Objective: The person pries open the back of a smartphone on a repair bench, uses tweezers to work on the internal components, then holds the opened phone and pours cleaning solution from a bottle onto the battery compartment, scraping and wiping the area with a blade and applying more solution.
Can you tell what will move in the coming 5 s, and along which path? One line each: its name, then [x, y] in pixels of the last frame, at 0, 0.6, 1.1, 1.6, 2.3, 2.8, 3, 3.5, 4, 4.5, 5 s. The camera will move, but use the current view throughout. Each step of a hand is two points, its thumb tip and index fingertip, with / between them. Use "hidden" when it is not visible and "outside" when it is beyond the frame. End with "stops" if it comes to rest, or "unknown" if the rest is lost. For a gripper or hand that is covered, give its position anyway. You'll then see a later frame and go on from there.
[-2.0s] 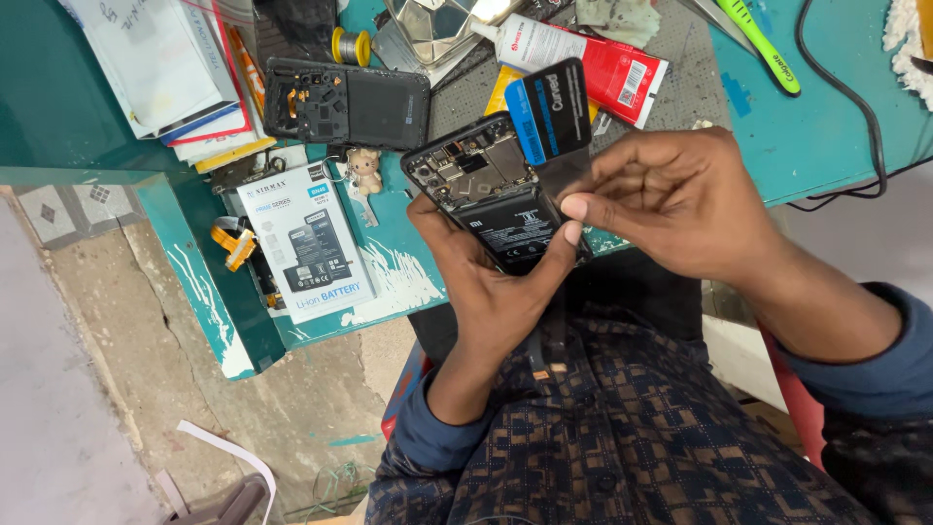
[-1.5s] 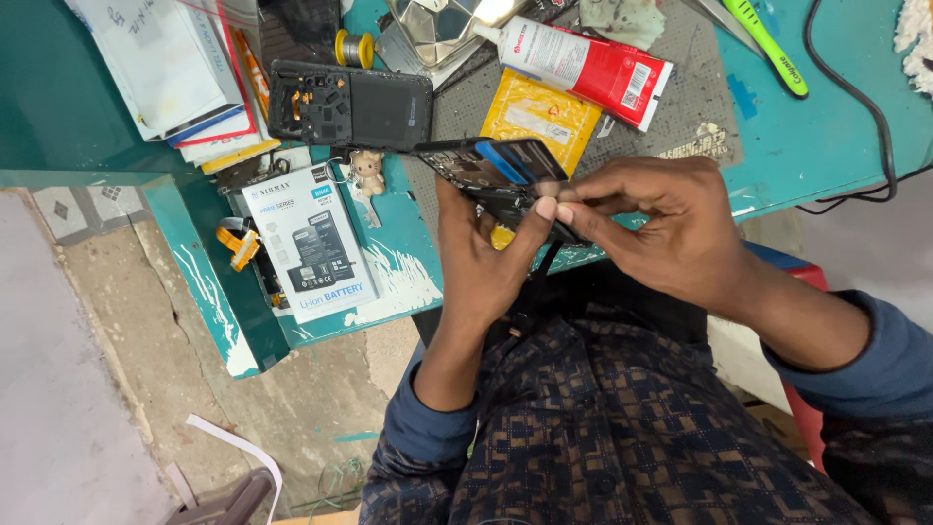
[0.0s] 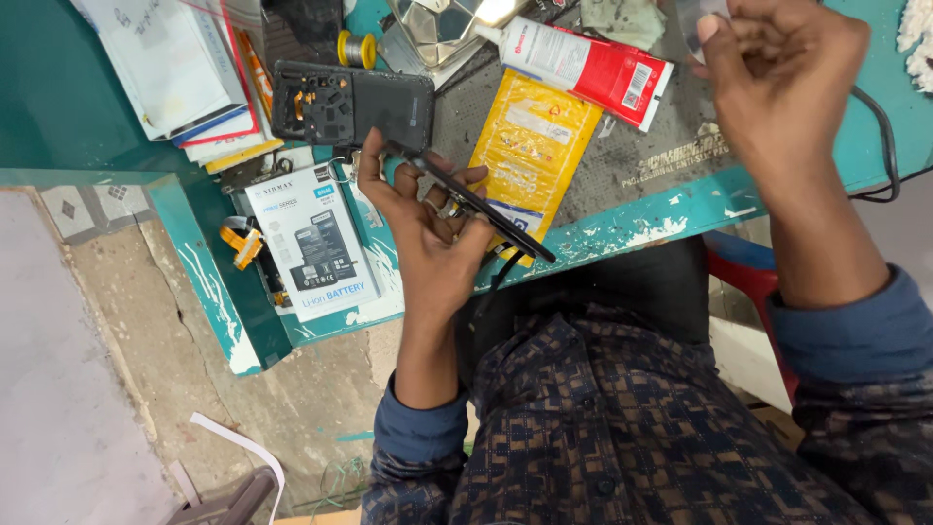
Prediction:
black smartphone with open back: [466, 197] [475, 207] [477, 208] [477, 204] [483, 218] [477, 221] [472, 221] [484, 205] [475, 198] [475, 200] [469, 203]
dark bottle of cleaning solution: hidden hidden hidden hidden hidden hidden hidden [738, 74] [619, 174] [606, 195] [588, 198]
left hand: [483, 214]/[377, 135] [469, 210]/[397, 169] [471, 210]/[397, 172] [479, 212]/[397, 173] [476, 231]/[391, 167] [462, 235]/[388, 184] [455, 232]/[382, 186] [469, 206]/[392, 192] [463, 193]/[395, 186] [470, 199]/[395, 189] [471, 198]/[395, 188]
right hand: [706, 22]/[711, 9] [520, 250]/[526, 230] [526, 242]/[520, 222] [542, 245]/[521, 216] [667, 140]/[709, 101] unknown

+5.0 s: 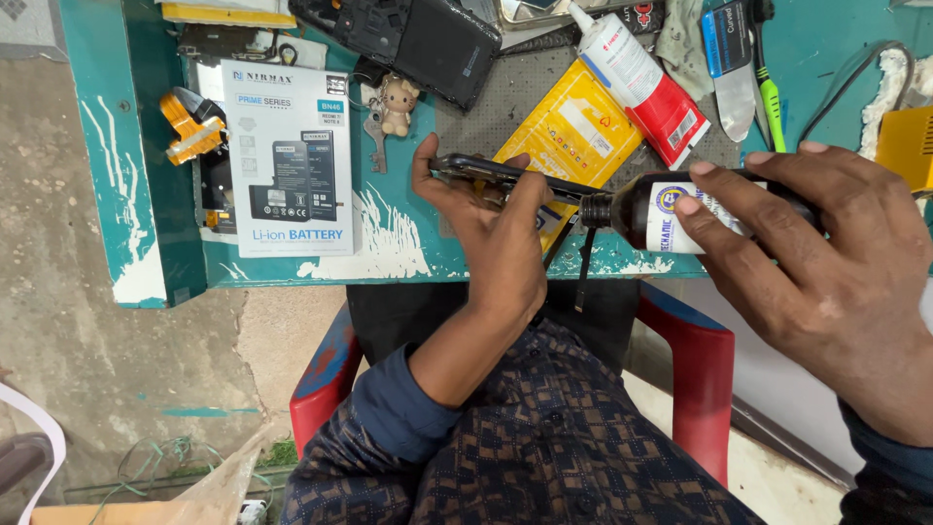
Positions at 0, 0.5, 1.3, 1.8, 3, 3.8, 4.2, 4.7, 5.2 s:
black smartphone with open back: [525, 179] [523, 181] [532, 193] [536, 195] [545, 192] [548, 193] [548, 197] [545, 202] [546, 207]
dark bottle of cleaning solution: [707, 213] [701, 216] [715, 234] [721, 237] [709, 247] [693, 248] [692, 250] [683, 258] [670, 277]
left hand: [534, 175]/[440, 135] [536, 181]/[439, 136] [545, 185]/[445, 135] [549, 194]/[451, 132] [566, 208]/[458, 139] [556, 220]/[471, 149] [558, 220]/[474, 150] [556, 214]/[483, 160] [551, 219]/[486, 156]
right hand: [717, 229]/[687, 199] [714, 246]/[680, 204] [737, 264]/[699, 221] [735, 269]/[703, 228] [730, 293]/[708, 237] [707, 274]/[693, 235] [707, 281]/[694, 236] [709, 277]/[677, 242] [691, 287]/[661, 264]

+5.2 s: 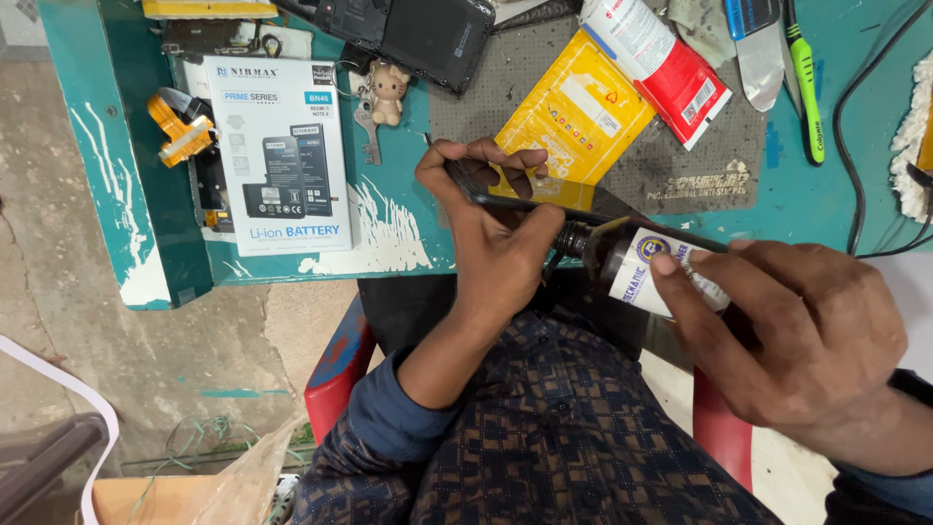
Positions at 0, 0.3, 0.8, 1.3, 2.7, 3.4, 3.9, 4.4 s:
black smartphone with open back: [542, 197] [546, 196] [552, 196] [554, 194] [550, 190] [553, 160] [561, 149] [560, 131]
dark bottle of cleaning solution: [671, 274] [677, 278] [680, 281] [708, 283] [747, 278] outside outside outside
left hand: [548, 209]/[475, 145] [549, 208]/[474, 146] [550, 209]/[476, 145] [550, 208]/[478, 143] [530, 189]/[466, 139] [507, 170]/[456, 105] [516, 158]/[456, 88] [503, 140]/[425, 106]
right hand: [696, 282]/[660, 260] [679, 298]/[667, 267] [694, 306]/[676, 269] [709, 310]/[707, 263] [723, 305]/[759, 251] [908, 8]/outside outside [602, 178]/[615, 138]

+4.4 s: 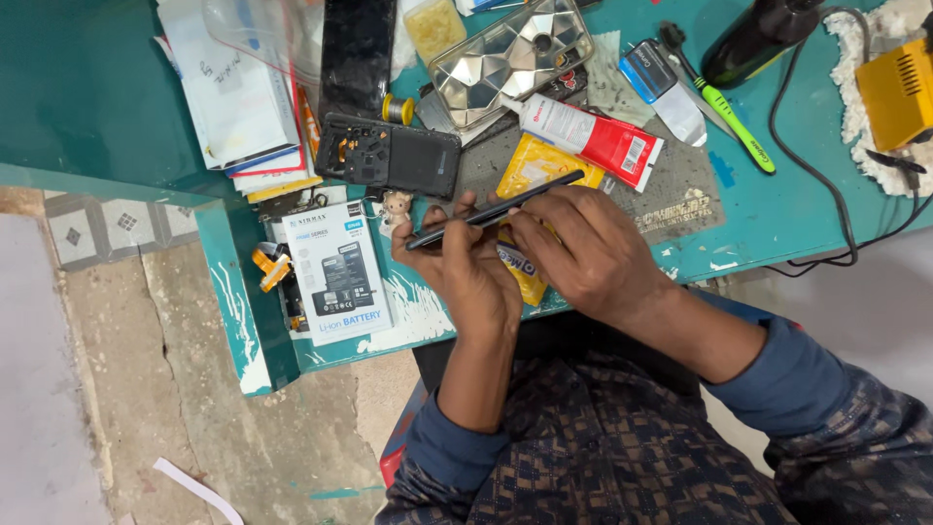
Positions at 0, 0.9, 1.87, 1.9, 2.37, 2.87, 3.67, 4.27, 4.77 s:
black smartphone with open back: [496, 210] [504, 206] [509, 206] [509, 206] [517, 204] [507, 229] [485, 263] [490, 254] [490, 254]
dark bottle of cleaning solution: [758, 36] [758, 36] [758, 36] [758, 36] [758, 36] [756, 33] [765, 144] [772, 230] [750, 242]
left hand: [465, 224]/[412, 215] [455, 213]/[445, 216] [484, 206]/[447, 212] [499, 202]/[445, 208] [513, 209]/[444, 204] [504, 245]/[427, 228] [494, 279]/[401, 274] [501, 273]/[407, 269] [502, 274]/[409, 273]
right hand: [526, 234]/[517, 208] [528, 219]/[530, 200] [534, 211]/[541, 204] [534, 210]/[542, 204] [545, 221]/[566, 189] [695, 70]/[792, 4] unknown

